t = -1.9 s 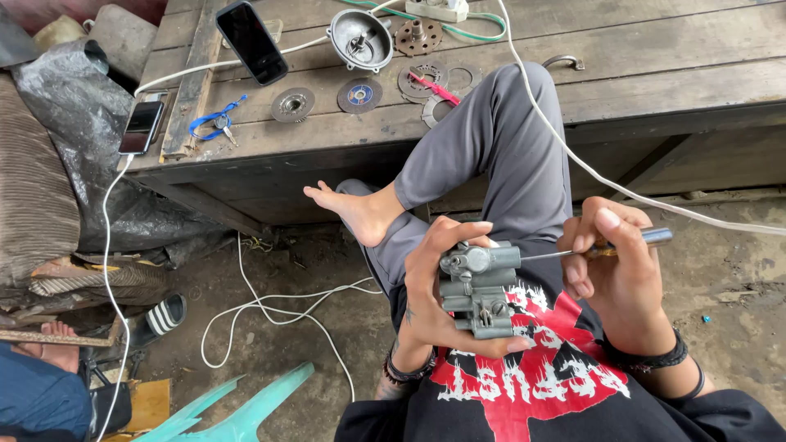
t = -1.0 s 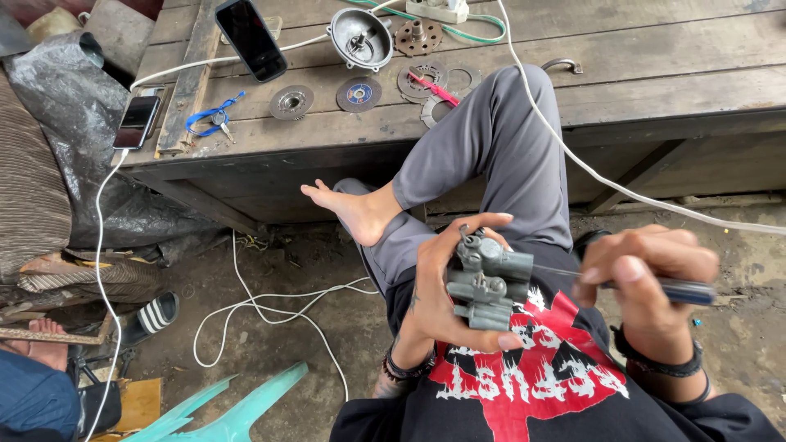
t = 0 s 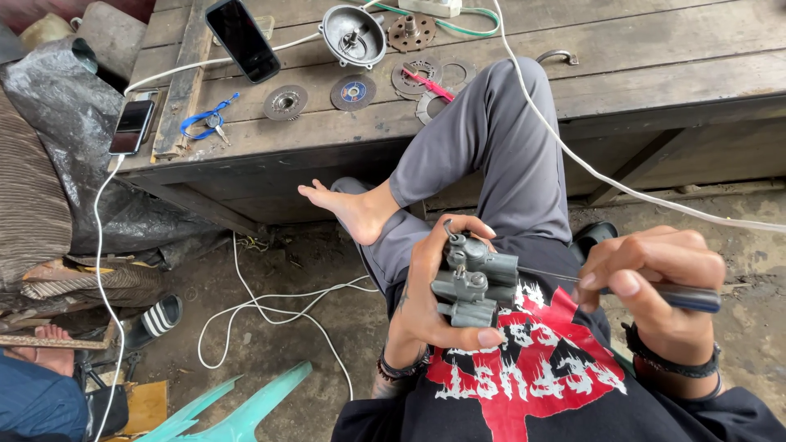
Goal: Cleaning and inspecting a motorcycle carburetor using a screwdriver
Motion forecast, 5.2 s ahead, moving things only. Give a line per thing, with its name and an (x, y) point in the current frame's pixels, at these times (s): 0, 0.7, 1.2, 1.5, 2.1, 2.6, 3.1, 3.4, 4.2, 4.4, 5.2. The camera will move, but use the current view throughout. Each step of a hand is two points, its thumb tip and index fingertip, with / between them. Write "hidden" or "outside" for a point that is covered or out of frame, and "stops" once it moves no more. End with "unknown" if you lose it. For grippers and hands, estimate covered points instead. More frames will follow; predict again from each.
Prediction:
grey metal carburetor: (474, 281) (469, 277) (430, 273) (427, 293) (418, 280) (443, 302) (471, 303) (484, 311) (491, 317) (491, 304) (485, 311)
dark-handled screwdriver: (620, 289) (649, 288) (666, 306) (662, 324) (656, 322) (659, 318) (585, 321) (606, 277) (594, 265) (592, 261) (608, 292)
left hand: (494, 332)/(486, 234) (499, 329)/(481, 227) (371, 276)/(437, 209) (375, 317)/(444, 235) (360, 298)/(430, 230) (418, 355)/(452, 264) (483, 364)/(486, 264) (513, 373)/(504, 266) (540, 366)/(512, 270) (541, 362)/(497, 252) (517, 373)/(503, 269)
right hand: (617, 274)/(595, 290) (662, 254)/(624, 278) (737, 304)/(661, 306) (746, 333)/(662, 324) (730, 329)/(652, 321) (748, 336)/(661, 317) (566, 324)/(545, 315) (606, 253)/(577, 285) (585, 236)/(565, 275) (583, 230)/(565, 267) (601, 262)/(575, 289)

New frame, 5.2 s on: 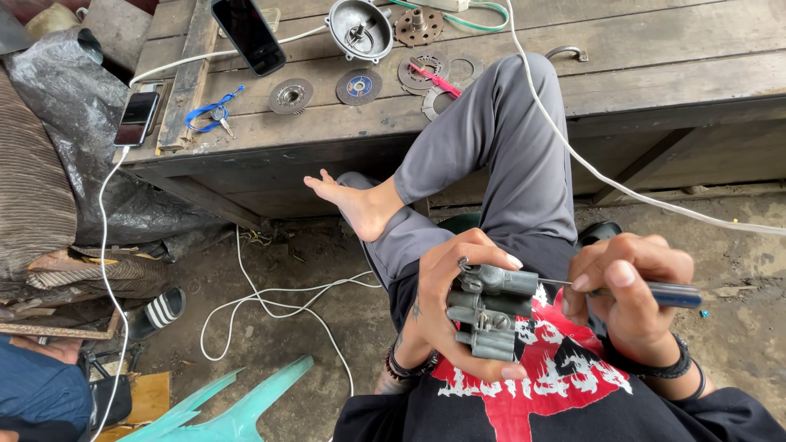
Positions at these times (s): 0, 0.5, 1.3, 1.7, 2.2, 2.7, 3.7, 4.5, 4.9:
grey metal carburetor: (491, 308) (482, 305) (499, 307) (501, 307) (513, 291) (527, 249) (551, 263) (520, 257) (538, 267)
dark-handled screwdriver: (617, 290) (605, 307) (628, 292) (627, 294) (603, 240) (575, 209) hidden hidden hidden
left hand: (524, 371)/(510, 266) (510, 369)/(502, 257) (530, 368)/(517, 253) (531, 370)/(521, 257) (581, 340)/(518, 229) (582, 294)/(507, 189) (587, 293)/(542, 216) (565, 282)/(470, 218) (562, 299)/(493, 236)
right hand: (611, 260)/(582, 287) (604, 287)/(574, 300) (628, 265)/(595, 287) (622, 270)/(589, 289) (600, 210)/(581, 246) (571, 178)/(568, 208) (553, 184)/(564, 208) (564, 177)/(577, 211) (599, 180)/(595, 217)

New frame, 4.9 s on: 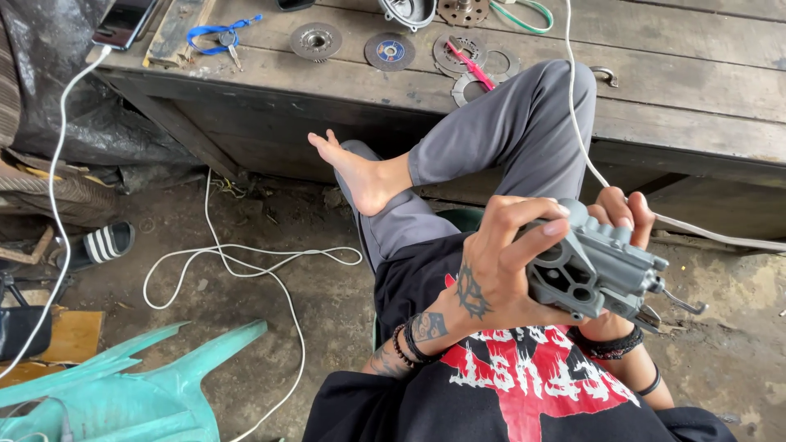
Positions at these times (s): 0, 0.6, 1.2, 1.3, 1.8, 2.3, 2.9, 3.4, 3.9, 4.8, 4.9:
grey metal carburetor: (592, 264) (535, 233) (536, 252) (517, 240) (532, 242) (533, 249) (508, 238) (542, 249) (530, 243) (504, 237) (501, 239)
dark-handled screwdriver: hidden (647, 298) (692, 335) (695, 331) (680, 309) (660, 292) (680, 278) (643, 323) (708, 324) (664, 302) (654, 300)
left hand: (600, 300)/(559, 224) (537, 291)/(537, 183) (529, 296)/(541, 211) (491, 271)/(509, 175) (528, 276)/(535, 213) (528, 291)/(538, 205) (500, 273)/(509, 198) (537, 286)/(545, 210) (518, 282)/(523, 193) (485, 264)/(501, 189) (482, 267)/(497, 187)
right hand: (639, 195)/(626, 231) (654, 290)/(629, 281) (731, 317)/(660, 321) (751, 325)/(665, 324) (712, 293)/(636, 298) (669, 269)/(618, 282) (764, 272)/(655, 283) (632, 317)/(599, 291) outside/(670, 316) (679, 327)/(626, 289) (657, 321)/(619, 289)

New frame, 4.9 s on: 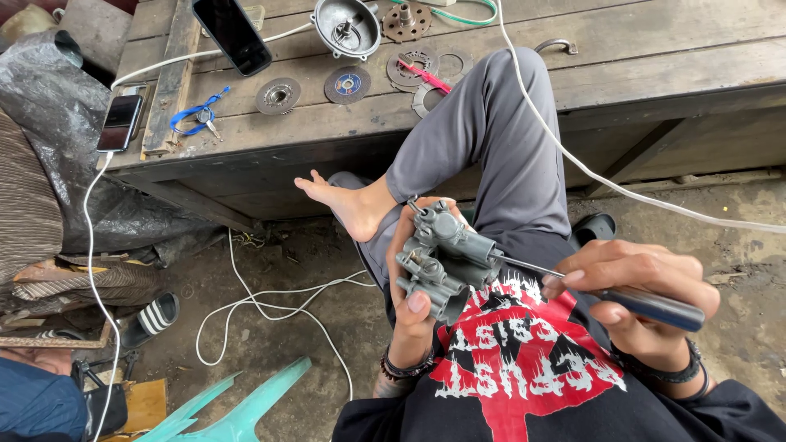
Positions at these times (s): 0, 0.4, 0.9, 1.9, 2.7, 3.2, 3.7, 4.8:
grey metal carburetor: (443, 258) (446, 260) (462, 269) (451, 260) (457, 255) (466, 266) (452, 255) (453, 259)
dark-handled screwdriver: (599, 289) (580, 299) (580, 309) (650, 333) (628, 304) (591, 303) (625, 311) (649, 320)
left hand: (423, 292)/(435, 207) (427, 287)/(447, 201) (437, 295)/(468, 222) (424, 283)/(455, 202) (431, 278)/(453, 202) (443, 288)/(470, 208) (420, 274)/(446, 198) (421, 280)/(457, 204)
right hand: (599, 312)/(570, 281) (574, 306)/(541, 294) (550, 318)/(542, 295) (673, 364)/(632, 340) (627, 334)/(606, 302) (562, 314)/(554, 291) (678, 355)/(610, 314) (662, 344)/(628, 323)

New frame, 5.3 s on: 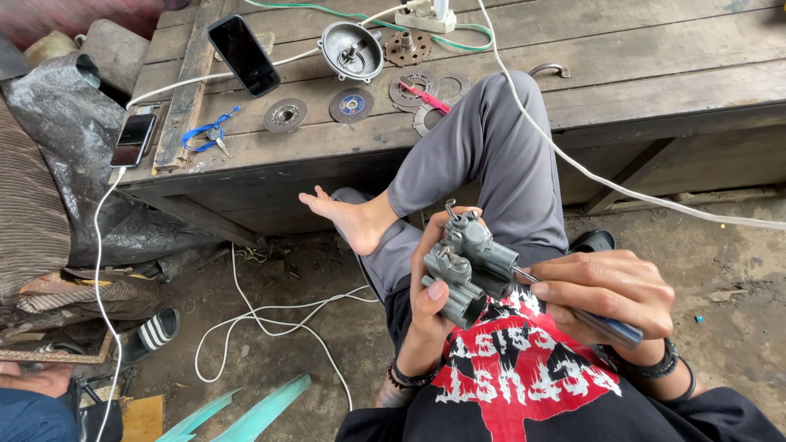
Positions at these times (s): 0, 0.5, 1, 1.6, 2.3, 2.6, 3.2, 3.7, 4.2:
grey metal carburetor: (467, 266) (448, 256) (456, 268) (444, 262) (458, 254) (462, 257) (462, 275) (480, 276) (472, 274)
dark-handled screwdriver: (575, 304) (602, 308) (581, 306) (568, 313) (557, 269) (569, 244) (572, 305) (599, 294) (603, 305)
left hand: (444, 282)/(473, 215) (419, 274)/(442, 210) (432, 289)/(453, 217) (423, 283)/(446, 211) (439, 265)/(460, 205) (455, 282)/(457, 209) (447, 303)/(464, 220) (470, 309)/(479, 221) (461, 306)/(473, 218)
right hand: (550, 307)/(539, 293) (635, 347)/(585, 310) (558, 305)/(544, 299) (571, 334)/(541, 310) (538, 275)/(526, 259) (575, 252)/(543, 234) (571, 318)/(534, 293) (616, 292)/(559, 280) (625, 312)/(567, 293)

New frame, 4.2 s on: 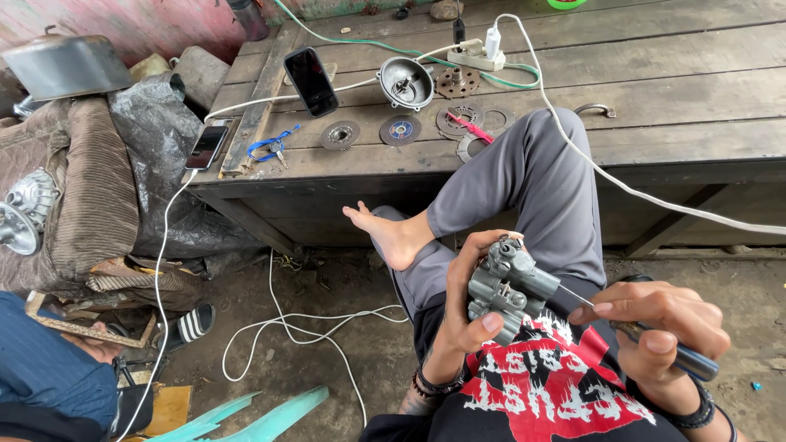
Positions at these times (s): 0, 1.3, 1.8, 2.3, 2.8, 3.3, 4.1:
grey metal carburetor: (508, 287) (507, 289) (449, 279) (493, 287) (498, 277) (505, 280) (458, 279)
dark-handled screwdriver: (636, 329) (614, 336) (649, 338) (620, 327) (610, 325) (620, 330) (629, 360)
left hand: (497, 314)/(512, 237) (492, 312)/(510, 245) (421, 298)/(439, 227) (470, 306)/(492, 238) (489, 292)/(499, 234) (493, 295)/(502, 234) (417, 283)/(471, 231)
right hand: (657, 334)/(601, 317) (602, 339)/(574, 322) (674, 355)/(629, 341) (599, 331)/(582, 315) (575, 311)/(574, 310) (590, 313)/(587, 315) (622, 365)/(615, 362)

